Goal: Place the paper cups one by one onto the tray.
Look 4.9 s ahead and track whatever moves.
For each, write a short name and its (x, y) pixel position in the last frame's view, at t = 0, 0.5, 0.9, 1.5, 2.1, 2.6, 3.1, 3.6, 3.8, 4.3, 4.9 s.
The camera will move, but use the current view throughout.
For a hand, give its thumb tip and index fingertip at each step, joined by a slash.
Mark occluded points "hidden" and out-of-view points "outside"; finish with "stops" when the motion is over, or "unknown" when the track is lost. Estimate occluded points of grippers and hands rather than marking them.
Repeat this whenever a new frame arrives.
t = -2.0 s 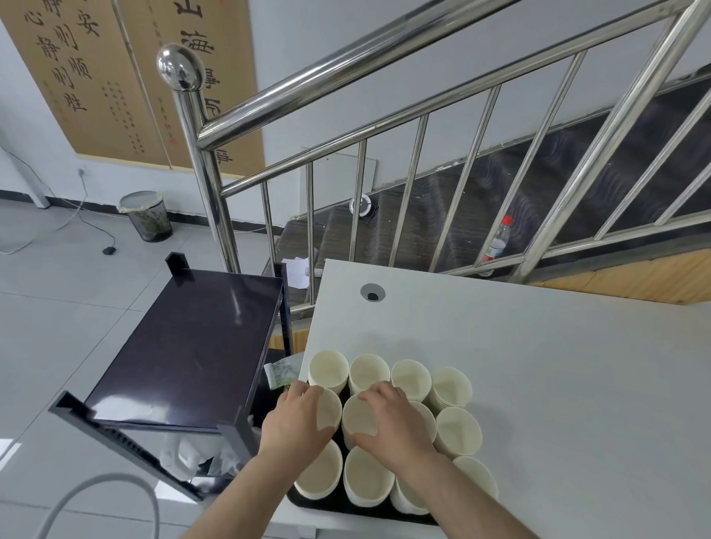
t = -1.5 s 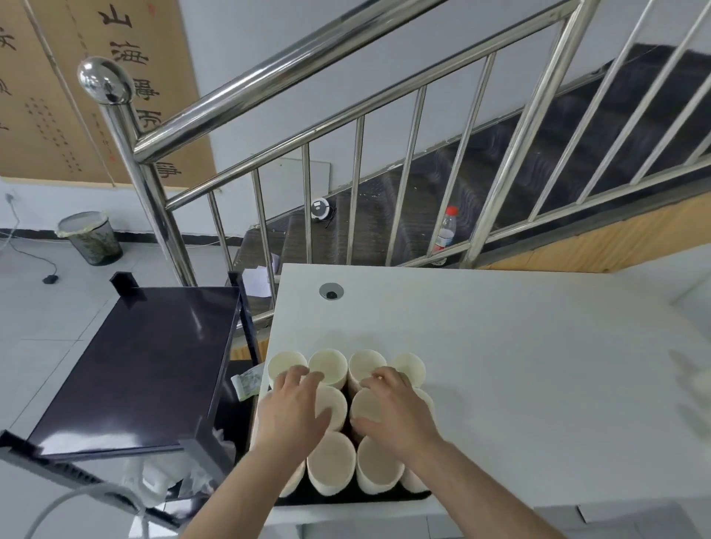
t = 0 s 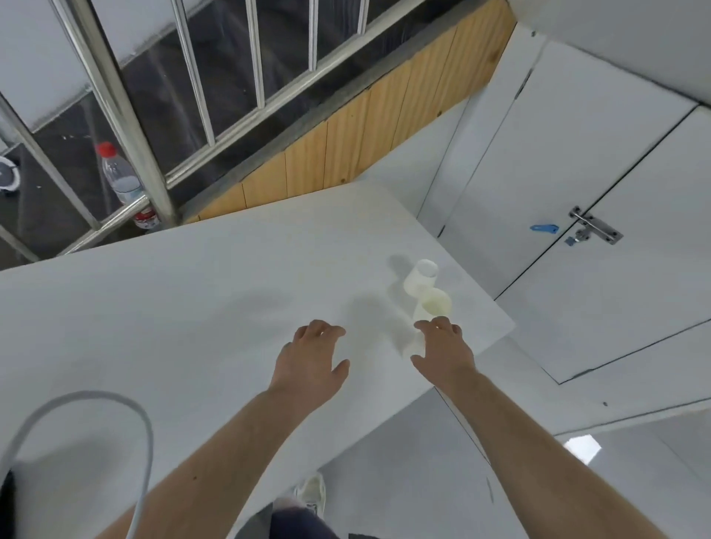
white paper cup: (414, 348) (398, 333) (372, 310) (332, 323) (326, 329) (327, 333) (334, 323) (288, 398) (249, 462) outside outside
white paper cup: (433, 306) (433, 306) (433, 306) (430, 302) (377, 321) (372, 324) (379, 319) (353, 380) (327, 424) (124, 535) outside
left hand: (347, 351)/(345, 320) (365, 349)/(349, 313) (376, 322)/(352, 286) (334, 336)/(331, 294) (325, 340)/(325, 300) (336, 339)/(329, 302) (338, 333)/(336, 292) (289, 415)/(286, 357) (249, 489)/(246, 416) outside outside
right hand: (417, 353)/(418, 321) (402, 329)/(402, 308) (385, 301)/(372, 303) (424, 307)/(432, 300) (387, 327)/(382, 328) (368, 334)/(362, 296) (379, 328)/(370, 291) (349, 398)/(343, 347) (322, 449)/(315, 390) outside/(84, 494) outside

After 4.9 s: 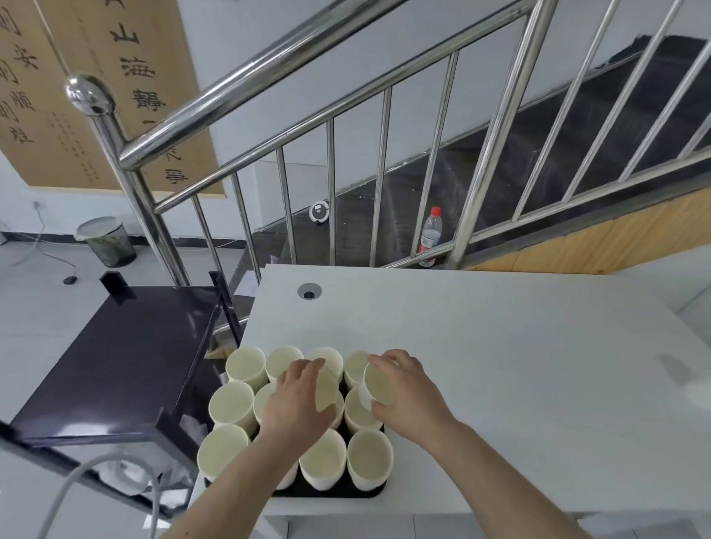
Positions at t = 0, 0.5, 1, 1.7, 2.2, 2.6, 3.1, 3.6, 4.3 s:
white paper cup: (324, 389) (328, 403) (327, 404) (320, 405) stops
white paper cup: (378, 386) (361, 404) stops
white paper cup: (700, 392) (700, 392) (700, 392) (700, 392) (700, 392) (700, 392) (698, 393) (682, 399) (613, 363)
left hand: (334, 399)/(321, 353) (343, 409)/(332, 366) (336, 411)/(326, 378) (397, 405)/(390, 375) (558, 462)/(549, 427) (620, 398)/(609, 372) (623, 370)/(610, 347) (632, 375)/(616, 352) (649, 357)/(620, 326)
right hand: (378, 397)/(369, 352) (356, 413)/(358, 367) (355, 416)/(360, 383) (449, 426)/(450, 389) (625, 480)/(623, 444) (673, 428)/(673, 405) outside (705, 377)/(705, 363) (654, 339)/(640, 332)

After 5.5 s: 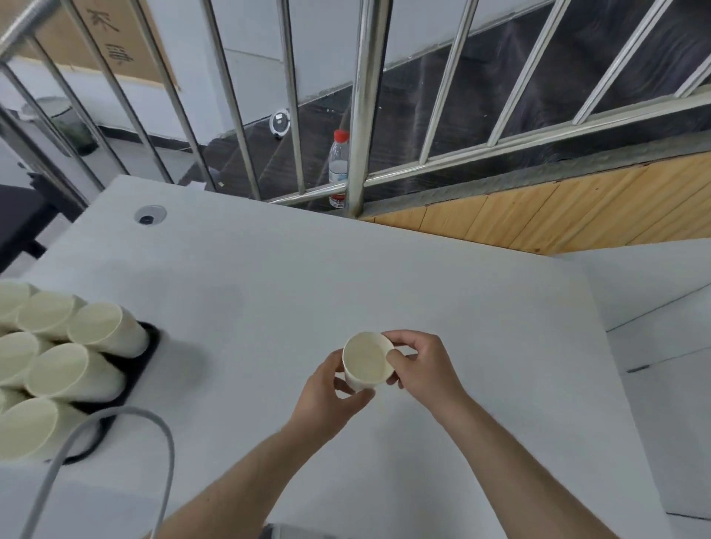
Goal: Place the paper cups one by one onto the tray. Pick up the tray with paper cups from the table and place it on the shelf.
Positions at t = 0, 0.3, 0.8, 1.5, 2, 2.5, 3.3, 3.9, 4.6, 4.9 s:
white paper cup: (368, 360) (302, 365) (190, 382) (40, 447) outside outside outside stops
left hand: (372, 390)/(362, 355) (301, 398)/(298, 364) (161, 416)/(174, 376) (4, 501)/(11, 454) outside outside outside outside outside outside
right hand: (392, 354)/(375, 342) (319, 356)/(300, 347) (177, 380)/(161, 368) (20, 456)/outside outside outside outside outside (131, 388)/(146, 379) (121, 396)/(115, 390)

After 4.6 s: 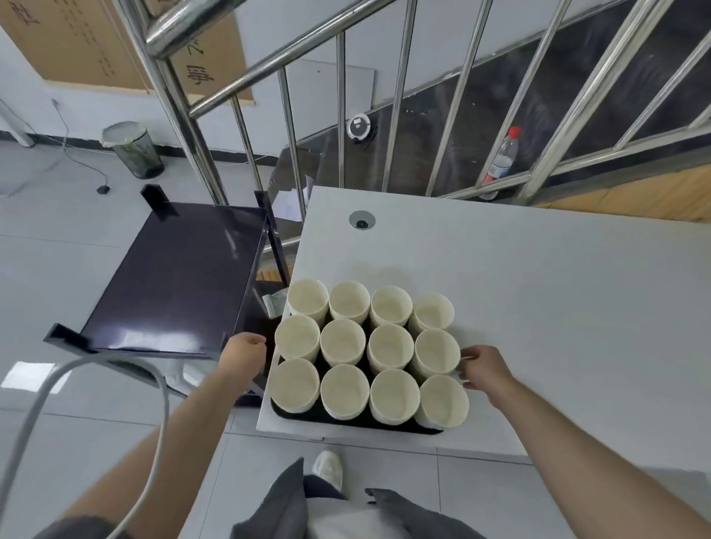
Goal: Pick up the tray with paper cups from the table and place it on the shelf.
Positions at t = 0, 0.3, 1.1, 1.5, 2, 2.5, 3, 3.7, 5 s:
white paper cup: (390, 347) (390, 347) (389, 350) (394, 334) (383, 303) (358, 308) (295, 341) (114, 369) outside
white paper cup: (435, 352) (435, 352) (435, 355) (442, 339) (439, 306) (421, 301) (361, 328) (189, 368) (13, 270)
white paper cup: (394, 397) (394, 397) (395, 400) (399, 385) (392, 361) (378, 373) (319, 408) (116, 447) outside
black tray of paper cups: (366, 358) (365, 356) (365, 358) (368, 343) (355, 317) (326, 331) (267, 362) (93, 385) outside
left hand: (257, 348)/(270, 340) (279, 356)/(282, 360) (285, 365)/(282, 368) (284, 351)/(287, 356) (264, 338)/(266, 342) (231, 364)/(229, 375) (155, 422)/(158, 432) outside outside
right hand: (457, 366)/(456, 358) (447, 374)/(443, 369) (433, 384)/(446, 383) (438, 368)/(452, 368) (443, 337)/(452, 341) (434, 333)/(439, 334) (385, 350)/(393, 352) (250, 397)/(261, 401) (88, 317)/(55, 317)

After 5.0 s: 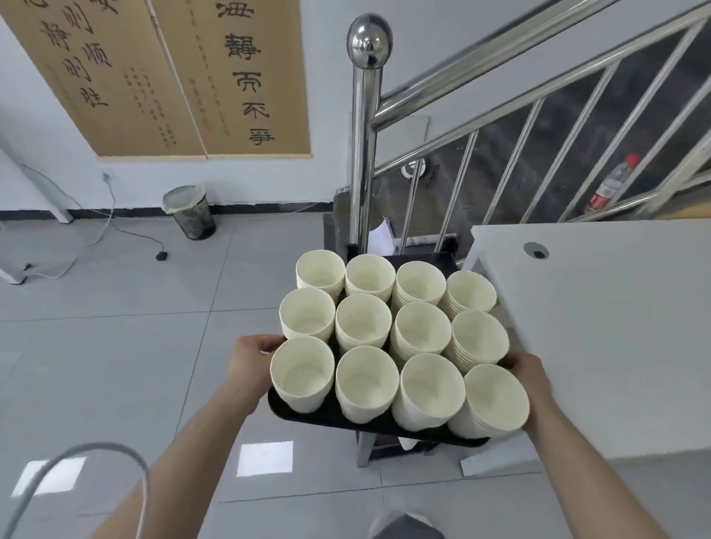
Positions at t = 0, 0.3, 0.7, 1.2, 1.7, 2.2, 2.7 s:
white paper cup: (422, 330) (413, 311) (429, 276) (445, 282) (441, 312) (434, 321) (430, 324)
white paper cup: (479, 338) (465, 325) (475, 294) (473, 311) (453, 346) (444, 354) (442, 357)
white paper cup: (430, 389) (412, 366) (417, 321) (412, 310) (401, 326) (396, 332) (393, 334)
black tray of paper cups: (390, 342) (383, 320) (402, 279) (423, 273) (425, 298) (421, 306) (418, 309)
left hand: (305, 356)/(302, 346) (296, 322)/(302, 314) (327, 267)/(335, 259) (375, 235)/(381, 231) (396, 255)/(400, 256) (401, 264)/(404, 265) (397, 267)/(400, 266)
right hand: (482, 374)/(490, 377) (463, 358)/(465, 359) (474, 330)/(479, 331) (461, 348)/(462, 343) (433, 358)/(432, 374) (426, 374)/(425, 367) (426, 374)/(425, 368)

